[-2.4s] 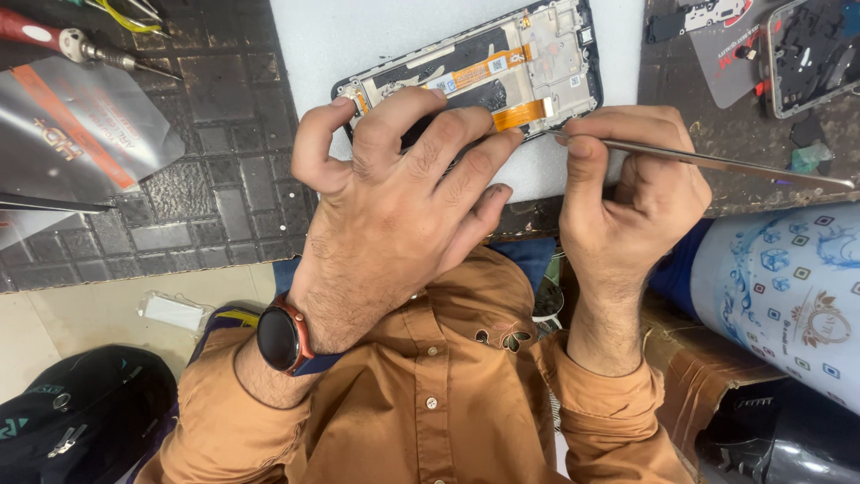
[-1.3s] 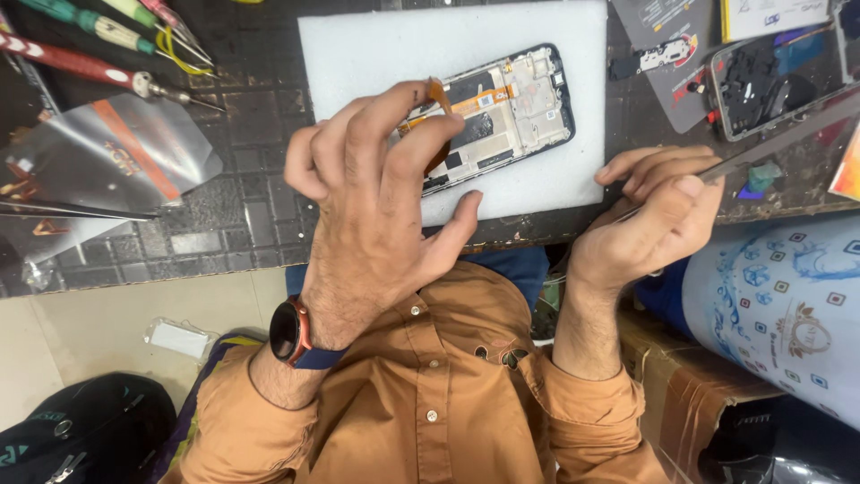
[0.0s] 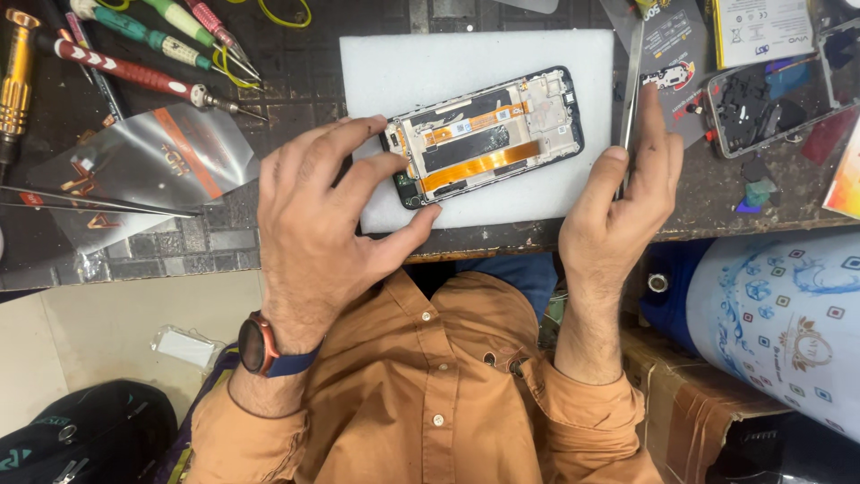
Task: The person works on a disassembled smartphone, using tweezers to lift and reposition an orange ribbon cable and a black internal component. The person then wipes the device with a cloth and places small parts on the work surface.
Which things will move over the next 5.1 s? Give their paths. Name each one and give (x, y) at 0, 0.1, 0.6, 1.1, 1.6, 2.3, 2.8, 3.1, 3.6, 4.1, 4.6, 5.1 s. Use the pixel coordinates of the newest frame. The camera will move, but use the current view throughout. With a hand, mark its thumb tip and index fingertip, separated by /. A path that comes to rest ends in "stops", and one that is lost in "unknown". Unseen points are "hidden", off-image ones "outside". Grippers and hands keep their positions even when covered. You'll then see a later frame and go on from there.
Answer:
metal tweezers: (630, 101) (630, 103) (631, 98) (616, 104) (613, 83) (617, 99) (613, 104) (688, 153) (684, 119) (681, 140) stops
black and silver speaker module: (665, 77) (665, 77) (665, 77) (665, 77) (665, 77) (665, 77) (665, 77) (665, 77) (665, 77) (704, 96) (746, 118) (470, 165)
left hand: (426, 208)/(392, 168) (430, 206)/(398, 174) (428, 216)/(401, 172) (427, 236)/(350, 135) (420, 263)/(350, 169) (418, 285)/(386, 244) (409, 259)/(376, 233) (401, 237)/(370, 213) (409, 223)/(344, 181) (424, 212)/(366, 172) (429, 210)/(373, 176) (427, 215)/(381, 175)
right hand: (621, 156)/(650, 101) (622, 155)/(649, 98) (624, 161)/(640, 110) (614, 168)/(630, 116) (609, 193)/(638, 136) (620, 227)/(652, 160) (622, 213)/(639, 156) (670, 239)/(687, 189) (680, 176)/(681, 123) (678, 106)/(684, 99) (735, 140)/(761, 120) (466, 201)/(507, 138)

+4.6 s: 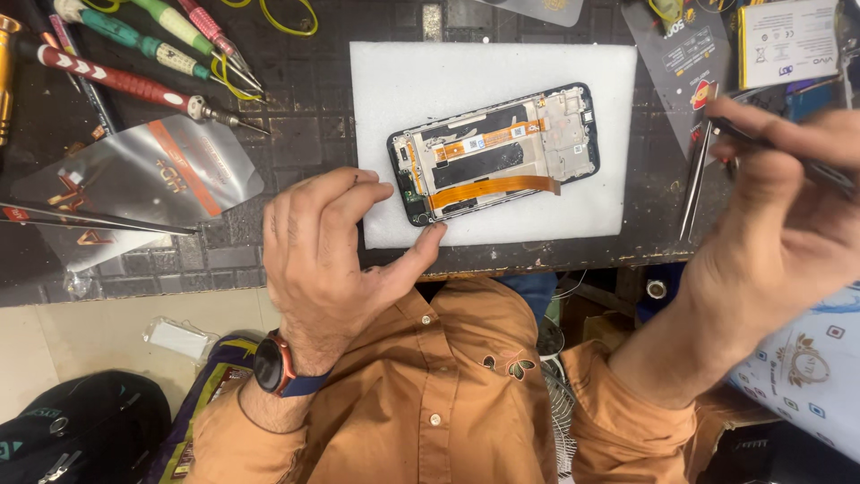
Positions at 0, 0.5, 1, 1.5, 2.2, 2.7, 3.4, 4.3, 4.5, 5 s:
black and silver speaker module: (766, 145) (480, 186) (419, 168) (414, 168) (409, 172) (409, 175) stops
left hand: (433, 220)/(376, 186) (431, 224)/(385, 186) (432, 227)/(398, 194) (435, 226)/(398, 169) (426, 228)/(393, 186) (427, 222)/(410, 182) (400, 219)/(383, 182) (388, 216)/(365, 178) (384, 215)/(361, 188) (374, 220)/(356, 187)
right hand: (749, 161)/(777, 142) (473, 216)/(518, 155) (434, 185)/(433, 129) (426, 188)/(427, 135) (458, 176)/(428, 131) (522, 243)/(507, 228) (673, 478)/(704, 479) (809, 447)/outside (798, 280)/(851, 265) (686, 179)/(704, 177)

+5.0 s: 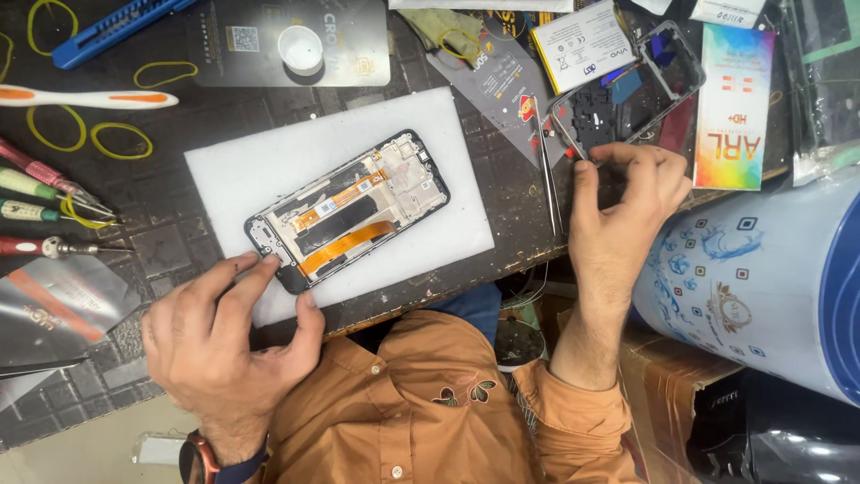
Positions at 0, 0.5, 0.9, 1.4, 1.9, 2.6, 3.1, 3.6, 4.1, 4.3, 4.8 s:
left hand: (299, 286)/(269, 261) (309, 288)/(278, 260) (309, 285)/(278, 258) (314, 288)/(283, 260) (319, 291)/(287, 262) (322, 305)/(270, 228) (306, 305)/(259, 235) (316, 306)/(265, 236) (327, 305)/(275, 234) (325, 307)/(275, 233) (331, 303)/(281, 232)
right hand: (584, 166)/(598, 160) (590, 164)/(606, 151) (560, 147)/(561, 122) (565, 136)/(572, 129) (513, 190)/(517, 175) (455, 233)/(460, 212) (464, 236)/(469, 204) (589, 158)/(599, 160) (599, 163)/(605, 153) (596, 156)/(603, 156) (602, 161)/(609, 151)

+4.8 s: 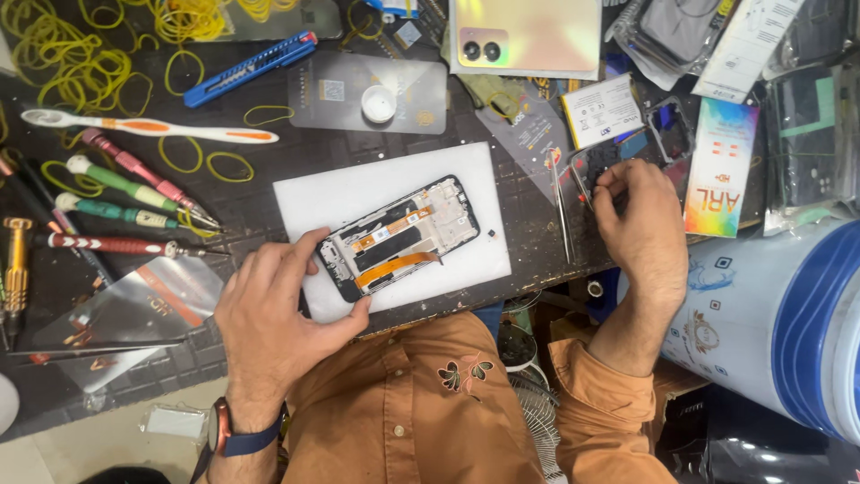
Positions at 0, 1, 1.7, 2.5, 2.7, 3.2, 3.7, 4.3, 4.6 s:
small black camera module: (597, 187) (431, 281) (430, 278) (408, 249) (409, 251) (409, 253) (424, 259) (449, 288) (444, 293)
olive green cloth: (493, 94) (493, 94) (518, 93) (523, 79) (508, 58) (568, 30) (511, 264) (460, 305) (456, 296)
left hand: (360, 300)/(324, 236) (422, 280)/(420, 270) (422, 279)/(421, 275) (396, 252)/(410, 252) (398, 255)/(411, 256) (398, 257)/(407, 254) (413, 264)/(418, 255) (449, 297)/(436, 289) (443, 300)/(427, 290)
right hand: (603, 191)/(610, 184) (440, 282)/(451, 266) (500, 74)/(506, 72) (566, 60)/(576, 48) (544, 53)/(556, 47) (622, 22)/outside (506, 242)/(528, 235) (457, 291)/(463, 276) (454, 295)/(470, 282)

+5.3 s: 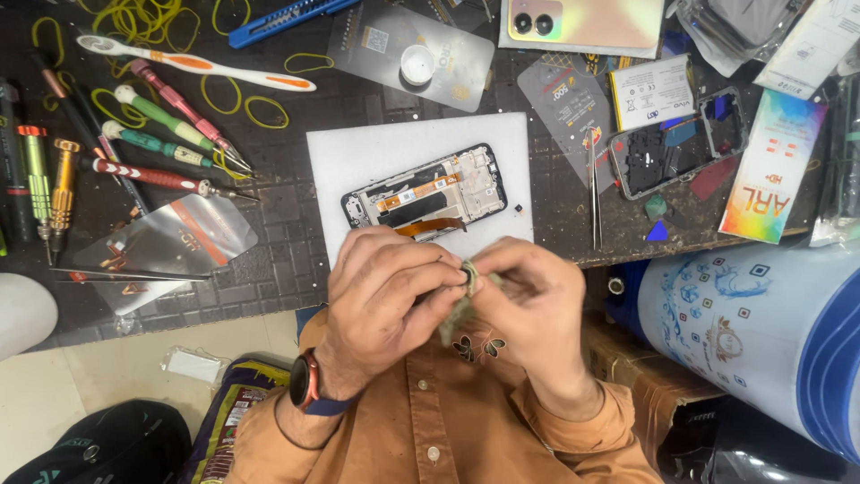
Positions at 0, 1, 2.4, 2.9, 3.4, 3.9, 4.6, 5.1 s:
small black camera module: (465, 276) hidden hidden hidden (462, 246) (459, 252) (456, 258) (442, 253)
olive green cloth: (465, 296) (459, 275) (481, 291) (474, 264) (484, 264) (474, 262) (481, 259) (479, 105)
left hand: (465, 285)/(451, 272) (449, 270)/(440, 260) (480, 302)/(470, 286) (466, 267)/(462, 257) (449, 250)/(463, 245) (459, 268)/(448, 261) (448, 263)/(449, 261) (436, 255)/(438, 255)
right hand: (472, 279)/(477, 270) (463, 266)/(479, 260) (489, 294)/(489, 272) (475, 265)/(484, 253) (488, 258)/(515, 246) (471, 263)/(476, 255) (481, 249)/(479, 243) (499, 151)/(506, 89)

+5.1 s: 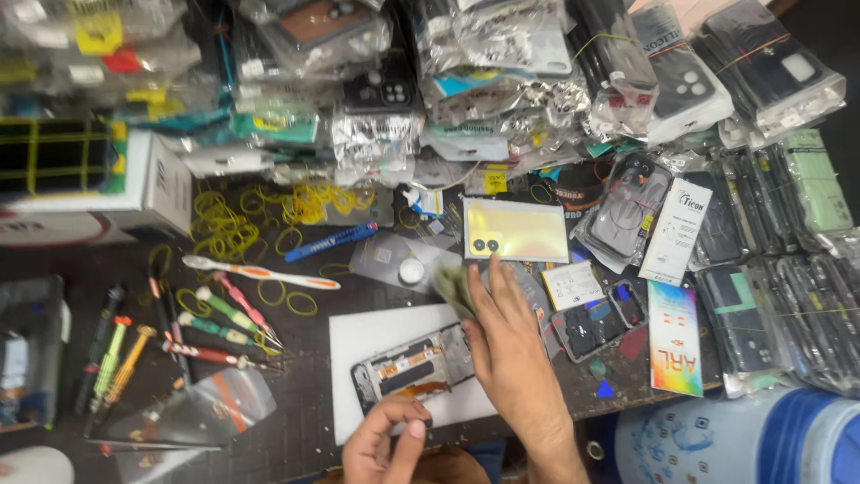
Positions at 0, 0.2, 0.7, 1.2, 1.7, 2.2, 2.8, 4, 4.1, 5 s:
small black camera module: (426, 418) (420, 416) (450, 434) (470, 428) (474, 426) (475, 433) (471, 345) (472, 352) (472, 353) (480, 354)
left hand: (419, 421)/(422, 422) (409, 418)/(419, 423) (436, 432)/(442, 438) (449, 444)/(451, 427) (460, 433)/(454, 422) (467, 443)/(459, 438) (460, 384)/(454, 355) (459, 378)/(462, 345) stops
right hand: (471, 322)/(472, 278) (458, 386)/(460, 342) (440, 444)/(455, 418) (468, 434)/(479, 412) (473, 432)/(483, 408) (474, 430)/(490, 419) (481, 352)/(477, 332) (484, 367)/(479, 345) (483, 369)/(479, 347) (482, 375)/(487, 340)

